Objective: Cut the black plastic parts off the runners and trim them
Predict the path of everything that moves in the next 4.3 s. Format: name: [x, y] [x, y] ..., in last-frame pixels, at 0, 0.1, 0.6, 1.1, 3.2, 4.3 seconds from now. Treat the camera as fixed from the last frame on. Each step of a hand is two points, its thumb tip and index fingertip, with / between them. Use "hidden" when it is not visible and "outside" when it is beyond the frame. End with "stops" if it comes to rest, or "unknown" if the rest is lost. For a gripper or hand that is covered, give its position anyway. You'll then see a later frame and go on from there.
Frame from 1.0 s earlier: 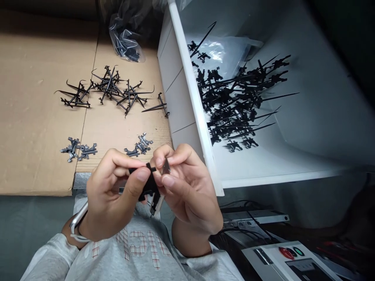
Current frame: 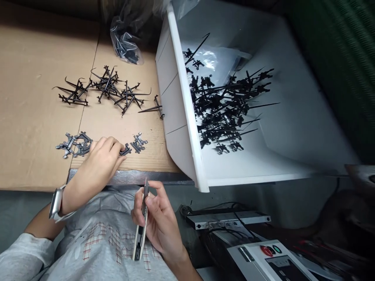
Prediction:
utility knife: [141, 220] [144, 208] [132, 169] [142, 170] [143, 187] [140, 184]
small black plastic part: [125, 151] [123, 156] [131, 159] [138, 163] [136, 186] [134, 183]
left hand: [123, 155]/[124, 152] [124, 155]/[122, 156] [136, 151]/[129, 151] [142, 148]/[127, 150] [135, 156]/[118, 194] [135, 157]/[112, 195]
right hand: [147, 193]/[143, 187] [149, 192]/[145, 184] [141, 177]/[146, 149] [147, 179]/[145, 150] [147, 193]/[136, 174] [140, 192]/[135, 168]

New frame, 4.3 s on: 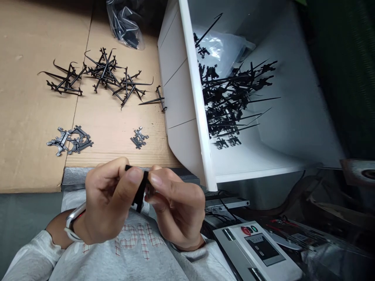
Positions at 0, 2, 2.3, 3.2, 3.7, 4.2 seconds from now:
utility knife: [149, 190] [148, 193] [150, 194] [169, 181] [167, 175] [170, 176]
small black plastic part: [139, 186] [139, 188] [141, 189] [145, 186] [150, 185] [150, 187]
left hand: [143, 159]/[115, 201] [145, 161]/[121, 201] [148, 160]/[121, 198] [151, 156]/[135, 198] [152, 167]/[121, 199] [152, 168]/[121, 202]
right hand: [146, 196]/[146, 175] [140, 193]/[148, 179] [140, 194]/[154, 179] [167, 181]/[157, 159] [153, 182]/[153, 181] [153, 182]/[152, 182]

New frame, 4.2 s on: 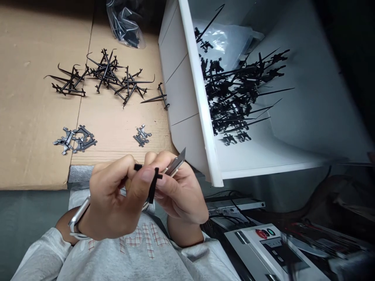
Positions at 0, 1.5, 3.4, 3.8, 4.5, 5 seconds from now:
utility knife: [171, 169] [163, 177] hidden hidden [155, 200] [154, 202]
small black plastic part: [140, 138] [138, 143] [145, 194] stops
left hand: [153, 163]/[124, 197] [131, 148]/[135, 146] [143, 181]/[135, 211] [142, 182]/[134, 211] [146, 180]/[135, 212] [144, 178]/[136, 212]
right hand: [154, 175]/[153, 177] [168, 158]/[166, 153] unknown

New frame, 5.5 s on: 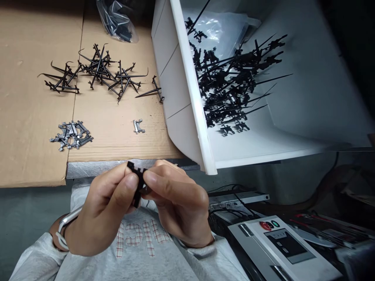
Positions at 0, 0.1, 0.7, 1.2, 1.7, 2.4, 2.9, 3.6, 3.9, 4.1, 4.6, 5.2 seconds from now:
utility knife: [146, 190] [146, 190] [150, 188] [149, 188] [149, 185] [145, 185] [145, 185] [145, 185] [161, 167] [167, 166] [166, 171] [158, 167]
small black plastic part: [137, 183] [138, 183] [140, 180] [140, 179] [136, 175] [134, 180] [137, 181] [135, 180] [68, 136] [68, 133] hidden hidden
small black plastic part: [138, 126] [138, 126] [138, 126] [138, 126] [138, 126] [138, 126] [138, 126] [138, 126] [138, 126] [138, 126] [136, 133] [126, 131]
left hand: [137, 168]/[132, 202] [137, 169]/[132, 203] [142, 165]/[132, 200] [139, 164]/[132, 197] [134, 161]/[132, 196] [132, 167]/[134, 201] [132, 170]/[131, 203] [131, 164]/[125, 198] [69, 135]/[72, 141] [77, 129]/[79, 128] [133, 137]/[133, 134] [135, 134]/[124, 148]
right hand: [145, 186]/[149, 168] [147, 190]/[147, 178] [147, 183]/[143, 167] [146, 185]/[146, 164] [146, 189]/[150, 156] [139, 187]/[136, 161] unknown

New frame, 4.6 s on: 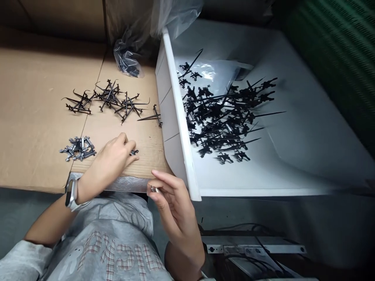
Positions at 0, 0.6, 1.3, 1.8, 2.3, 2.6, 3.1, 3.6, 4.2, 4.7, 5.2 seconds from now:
utility knife: [154, 190] [147, 185] [140, 194] [141, 194] [141, 193] [142, 193] [140, 193] [140, 192] [152, 188] [153, 198] [147, 198]
small black plastic part: [133, 151] [120, 151] [130, 184] [131, 187] [133, 189] [133, 186] [131, 187] [130, 185] hidden hidden hidden
black plastic runner with parts: hidden hidden hidden hidden hidden hidden hidden hidden hidden [218, 104] [253, 38]
left hand: [133, 154]/[132, 152] [131, 152]/[121, 164] [131, 169]/[123, 201] [136, 172]/[112, 202] [140, 171]/[114, 206] [140, 167]/[114, 205] [141, 168]/[112, 207] [139, 164]/[114, 208] [101, 136]/[99, 132] [209, 108]/[205, 109] outside/[285, 23]
right hand: [150, 191]/[147, 172] [142, 187]/[142, 165] [137, 196]/[140, 170] [142, 200]/[135, 178] [143, 198]/[133, 179] [140, 198]/[136, 177] [140, 199]/[134, 172] [141, 196]/[135, 176] [145, 190]/[143, 176] [146, 200]/[142, 180] [146, 200]/[136, 182]

